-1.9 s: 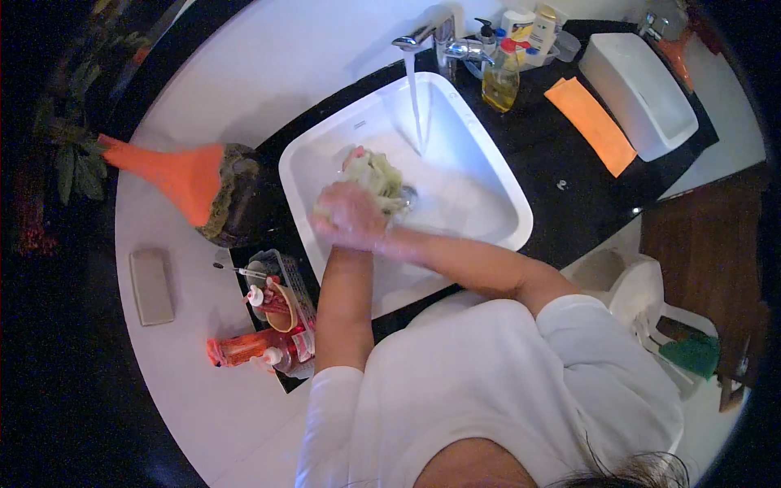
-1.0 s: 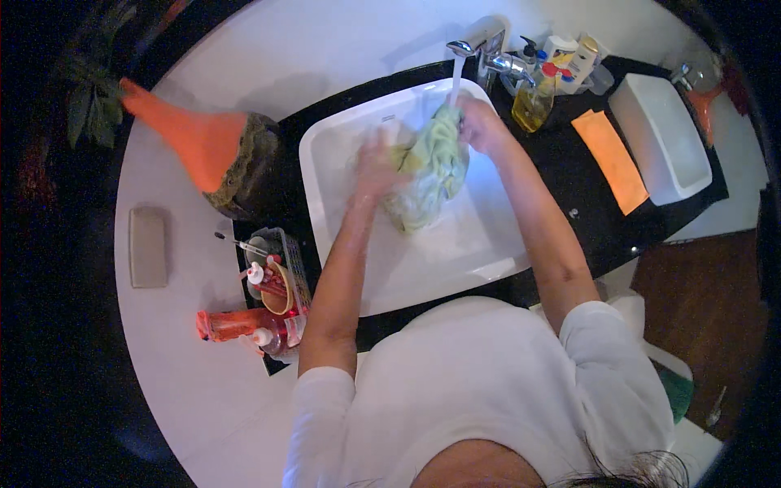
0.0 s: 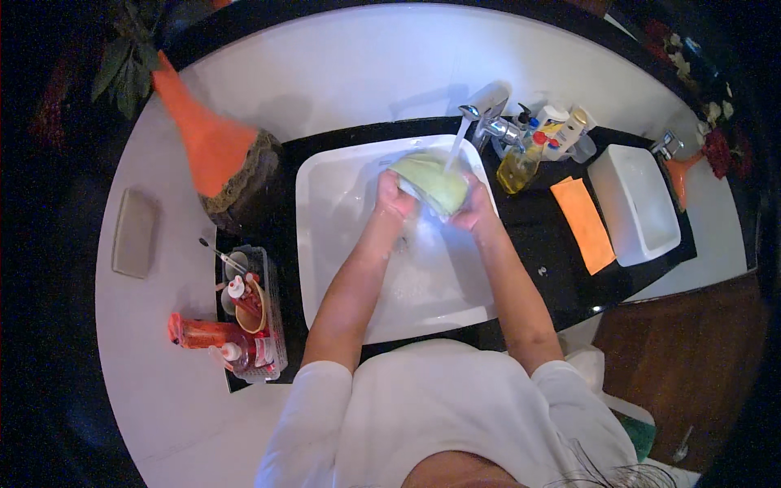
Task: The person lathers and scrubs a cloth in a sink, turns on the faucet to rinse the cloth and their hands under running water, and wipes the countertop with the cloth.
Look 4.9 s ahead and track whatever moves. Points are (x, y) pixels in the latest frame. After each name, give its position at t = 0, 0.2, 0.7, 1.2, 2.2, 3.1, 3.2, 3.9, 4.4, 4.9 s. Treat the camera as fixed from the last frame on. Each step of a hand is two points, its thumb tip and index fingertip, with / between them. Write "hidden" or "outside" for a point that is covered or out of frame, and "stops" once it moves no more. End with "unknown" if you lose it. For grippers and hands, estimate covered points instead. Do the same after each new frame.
light green cloth: (432, 183) (437, 178) (456, 200) (425, 205) (427, 195) (452, 198) (458, 193) (439, 204) (425, 192) (430, 184)
left hand: (409, 164)/(423, 153) (412, 178)/(427, 169) (447, 166)/(454, 161) (429, 170)/(449, 176) (409, 193)/(426, 194) (469, 201)/(464, 180) (469, 198)/(464, 185) (445, 171)/(434, 176) (401, 182)/(403, 187) (411, 162)/(431, 165)
right hand: (463, 168)/(441, 168) (462, 159)/(440, 155) (467, 181)/(443, 181) (437, 197)/(429, 190) (444, 160)/(440, 161) (424, 198)/(421, 186) (418, 206)/(419, 191) (438, 182)/(427, 180) (447, 164)/(447, 165) (456, 165)/(438, 165)

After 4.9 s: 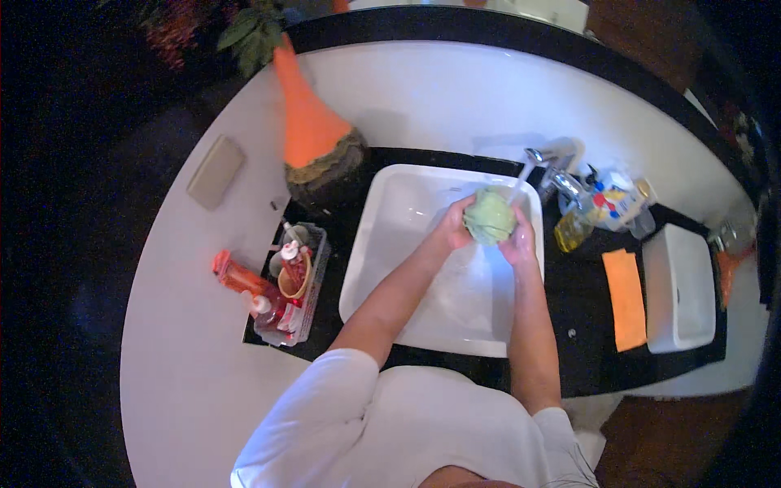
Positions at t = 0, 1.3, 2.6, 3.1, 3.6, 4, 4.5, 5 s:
light green cloth: (488, 216) (517, 228) (482, 219) (494, 225) (487, 216) (486, 227) (478, 239) (486, 213)
left hand: (476, 191)/(494, 199) (517, 238)/(518, 216) (475, 203)/(481, 199) (467, 209)/(472, 215) (472, 190)/(485, 192) (479, 205)/(492, 208) (486, 218)/(496, 224) (464, 189)/(480, 191)
right hand: (515, 204)/(500, 201) (513, 206)/(498, 200) (503, 203)/(499, 200) (522, 195)/(514, 195) (513, 203)/(497, 206) (503, 210)/(493, 202) (485, 225)/(480, 224) (515, 204)/(504, 198)

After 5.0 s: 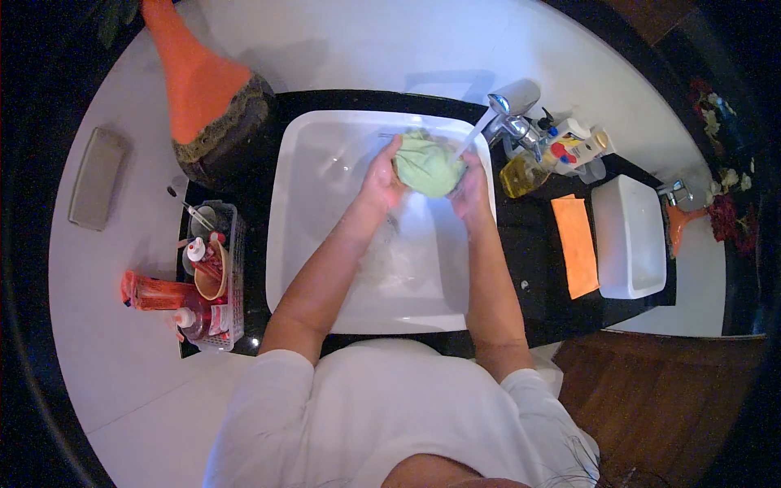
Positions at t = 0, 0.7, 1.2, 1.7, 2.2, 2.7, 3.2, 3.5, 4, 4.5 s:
light green cloth: (428, 165) (394, 174) (399, 171) (338, 128) (351, 134) (316, 136) (328, 141) (326, 144) (332, 148) (347, 150)
left hand: (402, 137)/(420, 138) (376, 135)/(392, 140) (378, 130)/(392, 134) (327, 105)/(327, 105) (345, 105)/(342, 105) (285, 106)/(287, 103) (302, 110)/(303, 108) (314, 104)/(316, 102) (307, 116)/(316, 113) (317, 115)/(325, 111)
right hand: (464, 154)/(450, 146) (462, 251)/(479, 217) (474, 181)/(501, 166) (351, 138)/(351, 114) (329, 275)/(303, 261) (411, 204)/(414, 182) (363, 203)/(365, 198) (422, 264)/(430, 263) (433, 181)/(433, 172) (436, 169)/(435, 164)

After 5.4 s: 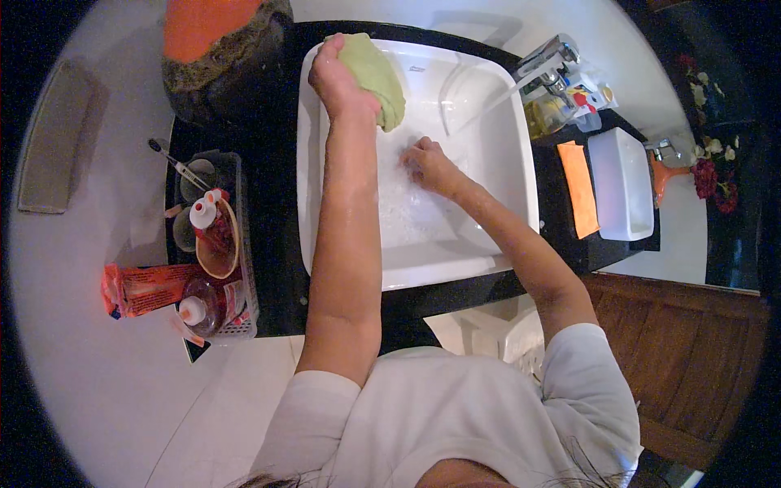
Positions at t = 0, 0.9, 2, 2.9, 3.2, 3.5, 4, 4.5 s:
light green cloth: (375, 78) (369, 83) (474, 103) (462, 144) (479, 129) (467, 134) (448, 144) (424, 149)
left hand: (338, 39)/(343, 39) (335, 40)/(342, 42) (473, 63)/(479, 60) (477, 110)/(465, 103) (470, 119)/(460, 109) (470, 118)/(462, 108) (462, 117)/(455, 107) (442, 123)/(441, 111)
right hand: (412, 176)/(401, 164) (409, 168)/(406, 163) (487, 105)/(474, 90) (509, 76)/(511, 79) (491, 110)/(479, 119) (458, 112)/(451, 102) (464, 175)/(438, 144) (433, 112)/(435, 113)

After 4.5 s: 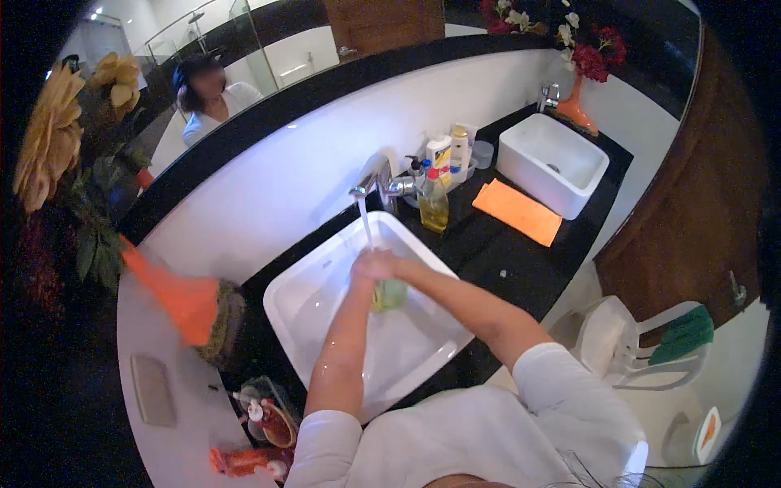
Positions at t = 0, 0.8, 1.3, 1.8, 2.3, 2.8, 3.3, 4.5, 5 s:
light green cloth: (389, 294) (369, 271) (374, 301) (373, 280) (368, 301) (364, 263) (370, 285) (400, 308) (355, 262)
left hand: (385, 269)/(382, 259) (341, 283)/(333, 270) (322, 283)/(329, 294) (385, 323)/(381, 305) (361, 275)/(362, 270) (351, 292)/(349, 290) (313, 255)/(317, 254) (386, 264)/(381, 261) (357, 214)/(339, 188)
right hand: (362, 275)/(367, 272) (358, 221)/(350, 212) (383, 289)/(380, 296) (364, 235)/(359, 233) (368, 293)/(366, 278) (366, 196)/(347, 193) (396, 234)/(396, 226) (398, 272)/(394, 259) (362, 192)/(346, 188)

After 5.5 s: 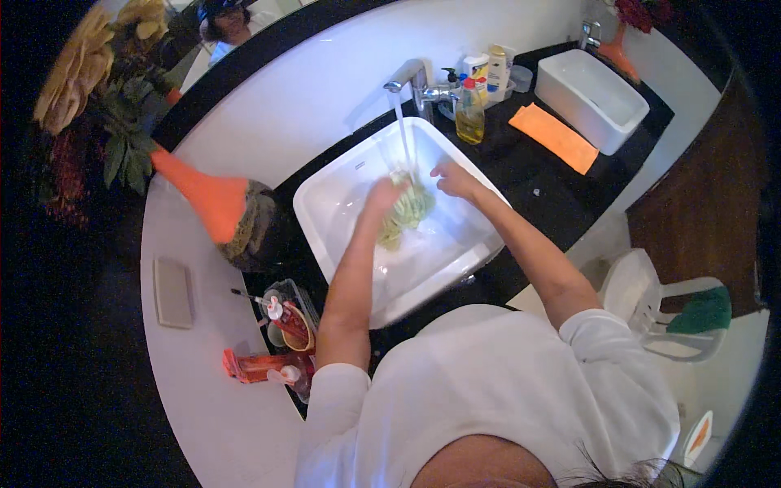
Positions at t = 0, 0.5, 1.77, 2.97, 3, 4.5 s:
light green cloth: (408, 207) (401, 162) (415, 185) (404, 171) (402, 172) (401, 179)
left hand: (410, 181)/(394, 181) (399, 103)/(381, 116) (371, 199)/(377, 204) (373, 189)/(377, 191) (372, 190)/(375, 192) (357, 175)/(381, 163)
right hand: (438, 183)/(431, 173) (452, 172)/(444, 167) (421, 166)/(411, 158) (409, 147)/(405, 142) (408, 145)/(403, 137) (416, 162)/(404, 163)

